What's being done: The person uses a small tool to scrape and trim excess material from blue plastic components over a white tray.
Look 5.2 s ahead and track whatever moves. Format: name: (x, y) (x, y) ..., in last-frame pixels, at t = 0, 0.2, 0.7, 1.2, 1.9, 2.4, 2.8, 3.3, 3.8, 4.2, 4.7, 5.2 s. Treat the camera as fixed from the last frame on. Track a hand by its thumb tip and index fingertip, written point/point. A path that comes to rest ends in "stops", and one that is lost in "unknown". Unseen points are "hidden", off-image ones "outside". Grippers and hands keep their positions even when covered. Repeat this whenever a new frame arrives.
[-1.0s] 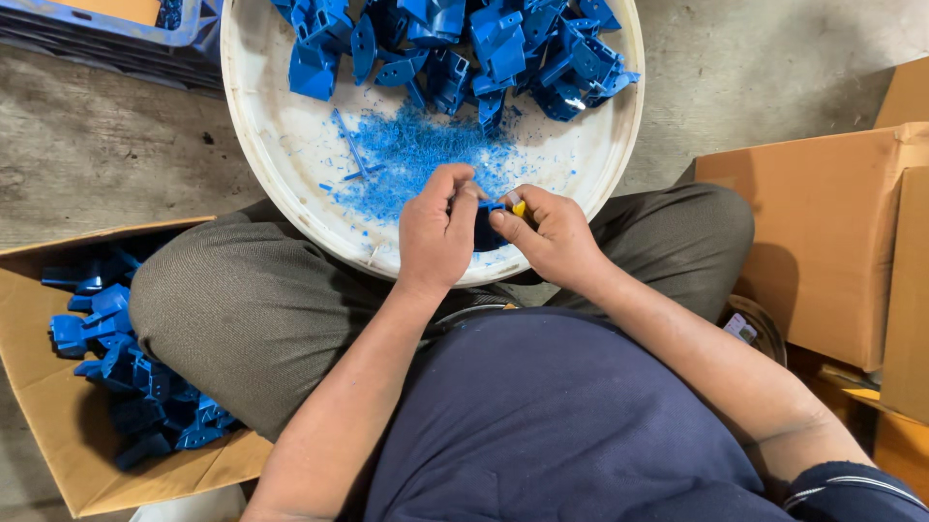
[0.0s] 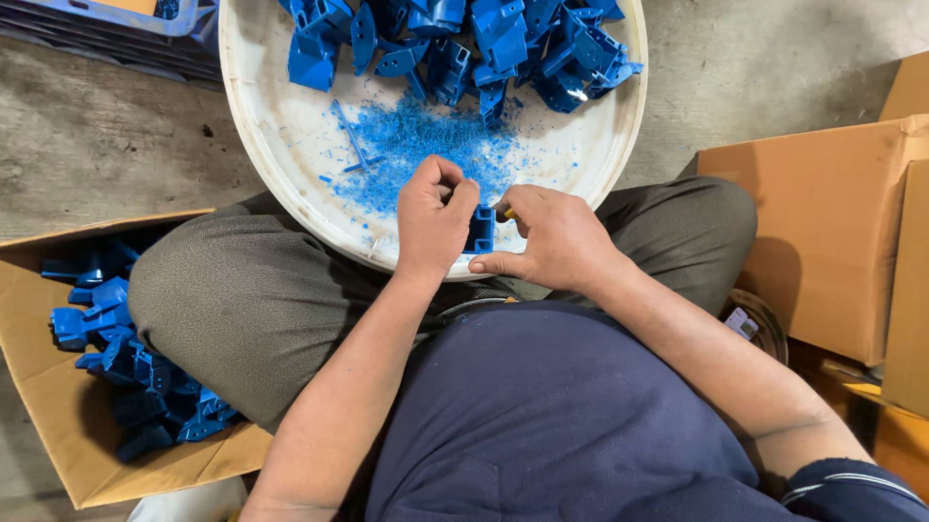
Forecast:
blue plastic component: (480, 229) (481, 231) (476, 225) (476, 221) (480, 219) (486, 222) (483, 227) (483, 225) (485, 226) (487, 223) (477, 210) (484, 210)
yellow-handled scraping tool: (509, 213) (510, 215) (506, 222) (506, 238) (517, 203) (518, 205) (512, 216) (512, 211) (514, 215) (514, 226) (513, 204) (510, 212)
left hand: (472, 183)/(463, 189) (471, 186)/(463, 189) (468, 181)/(458, 186) (464, 176)/(453, 183) (468, 166)/(471, 195) (477, 167)/(478, 190) (478, 173)/(480, 198) (478, 174)/(478, 202) (482, 176)/(483, 203) (484, 178)/(482, 207) (447, 168)/(459, 198) (465, 177)/(466, 200)
right hand: (474, 273)/(507, 217) (475, 276)/(510, 222) (472, 266)/(514, 233) (471, 259)/(516, 245) (483, 242)/(514, 207) (478, 245)/(517, 209) (474, 247)/(516, 221) (473, 251)/(515, 216) (476, 246)/(517, 220) (482, 243)/(526, 237) (482, 236)/(513, 209) (477, 238)/(512, 213)

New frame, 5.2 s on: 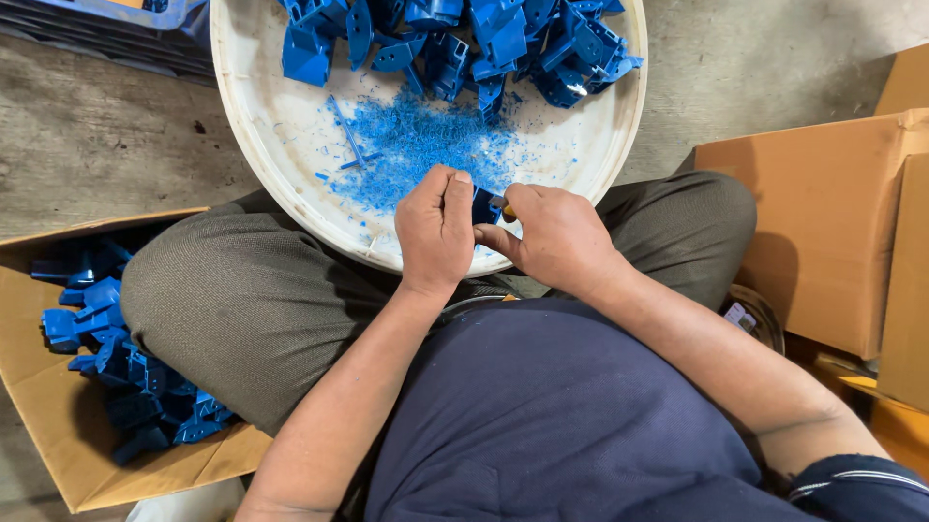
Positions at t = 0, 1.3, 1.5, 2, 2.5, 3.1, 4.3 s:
blue plastic component: (482, 207) (469, 185) (469, 185) (471, 184) (473, 207) (478, 220) (468, 219)
left hand: (462, 174)/(463, 197) (462, 202)/(452, 188) (463, 204)/(453, 189) (466, 202)/(456, 188) (451, 162)/(465, 184) (470, 169)/(473, 197) (457, 172)/(462, 200)
right hand: (475, 236)/(510, 210) (473, 229)/(511, 212) (472, 228)/(508, 216) (473, 224)/(521, 227) (475, 249)/(508, 202) (465, 269)/(504, 212) (466, 262)/(501, 217)

